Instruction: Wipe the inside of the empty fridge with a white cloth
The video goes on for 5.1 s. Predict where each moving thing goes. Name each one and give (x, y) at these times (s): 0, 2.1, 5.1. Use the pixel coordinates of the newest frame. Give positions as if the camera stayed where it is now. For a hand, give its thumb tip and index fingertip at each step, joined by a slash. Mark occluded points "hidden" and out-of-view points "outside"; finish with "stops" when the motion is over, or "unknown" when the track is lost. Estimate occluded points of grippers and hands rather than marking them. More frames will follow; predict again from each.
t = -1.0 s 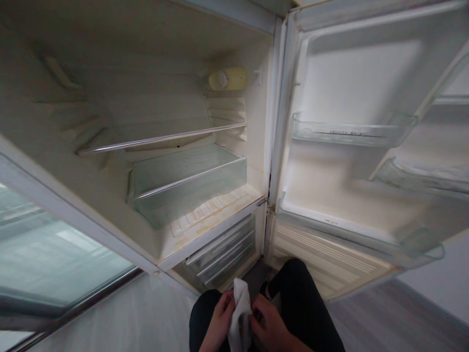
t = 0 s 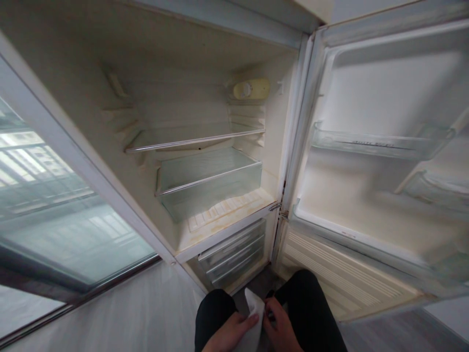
white cloth: (253, 319) (248, 313) outside
left hand: (257, 315)/(255, 335) (238, 297)/(238, 296) (312, 235)/(315, 219)

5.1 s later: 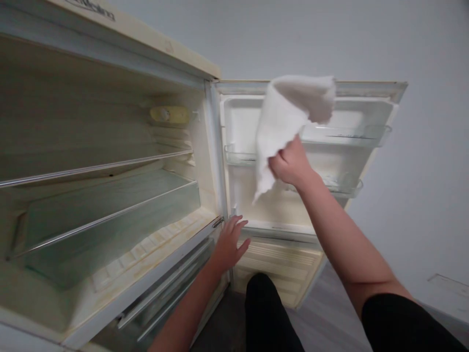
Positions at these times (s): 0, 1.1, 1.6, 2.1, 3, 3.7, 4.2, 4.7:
white cloth: (286, 115) (249, 159) (222, 166) (250, 170) (220, 148) (214, 111) (274, 124) (237, 142)
upper fridge door with clear shelves: (297, 164) (298, 168) (297, 169) (295, 168) (297, 168) (297, 167) (289, 166) (288, 169)
left hand: (247, 241)/(247, 225) (248, 240)/(250, 229) (247, 240)/(250, 230) (246, 239)/(248, 231) (250, 239)/(251, 231) (249, 241)/(249, 233) stops
right hand: (257, 153)/(258, 138) (251, 162)/(262, 160) (214, 161)/(231, 154) (244, 168)/(250, 161) (214, 136)/(224, 138) (215, 115)/(224, 102) (261, 101)/(269, 108) (245, 144)/(246, 137)

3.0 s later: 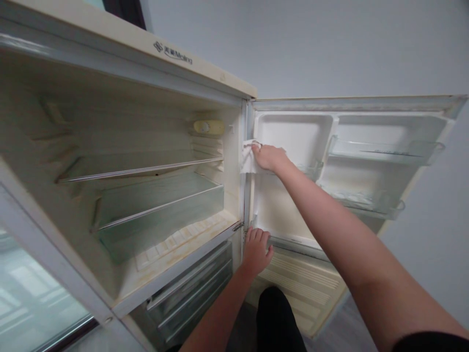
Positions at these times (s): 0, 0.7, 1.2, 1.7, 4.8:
white cloth: (250, 156) (249, 125) (304, 136) (266, 152) (268, 161)
left hand: (269, 246)/(271, 239) (268, 248)/(269, 241) (267, 248)/(268, 241) (266, 249)/(267, 242) (266, 256)/(265, 233)
right hand: (247, 146)/(254, 148) (250, 128)/(258, 116) (293, 116)/(300, 121) (273, 154)/(275, 148) (255, 172)/(247, 161)

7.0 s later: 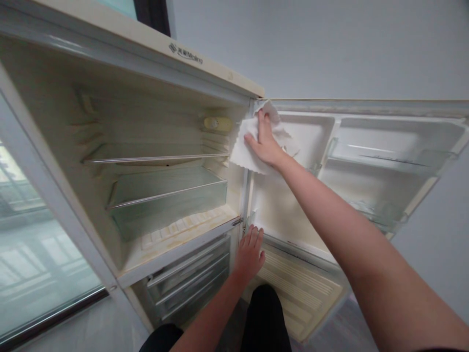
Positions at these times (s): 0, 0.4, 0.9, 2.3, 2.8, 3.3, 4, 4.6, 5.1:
white cloth: (256, 143) (298, 136) (304, 145) (356, 96) (449, 102) (401, 126) (344, 154) (368, 164) (328, 155)
right hand: (249, 132)/(256, 114) (279, 151)/(279, 144) (292, 154)/(304, 151) (333, 141)/(323, 105) (408, 139)/(423, 110) unknown

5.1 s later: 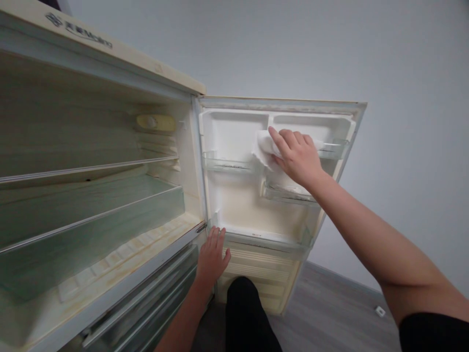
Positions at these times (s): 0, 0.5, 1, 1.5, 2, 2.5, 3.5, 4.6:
white cloth: (270, 149) (335, 154) (293, 138) (301, 141) (353, 176) (273, 179) hidden (305, 210)
right hand: (276, 157)/(269, 134) (338, 163)/(334, 139) (294, 150)/(291, 133) (311, 148)/(308, 135) (326, 191)/(316, 179) (284, 178)/(265, 178) unknown

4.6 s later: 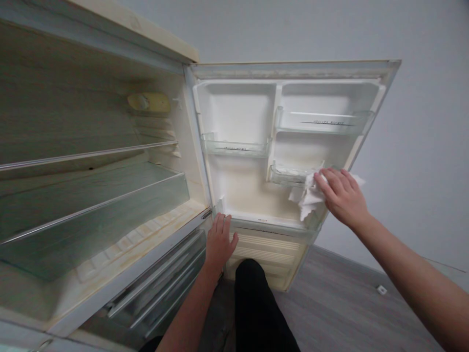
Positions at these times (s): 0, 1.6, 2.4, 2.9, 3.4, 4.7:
white cloth: (312, 194) hidden (295, 200) (323, 206) (267, 241) (222, 275)
upper fridge door with clear shelves: (271, 154) (271, 155) (261, 159) (268, 158) stops
left hand: (233, 231)/(230, 216) (233, 233)/(231, 216) (229, 235)/(220, 215) (232, 240)/(223, 216) (232, 269)/(221, 238) (225, 280)/(227, 255)

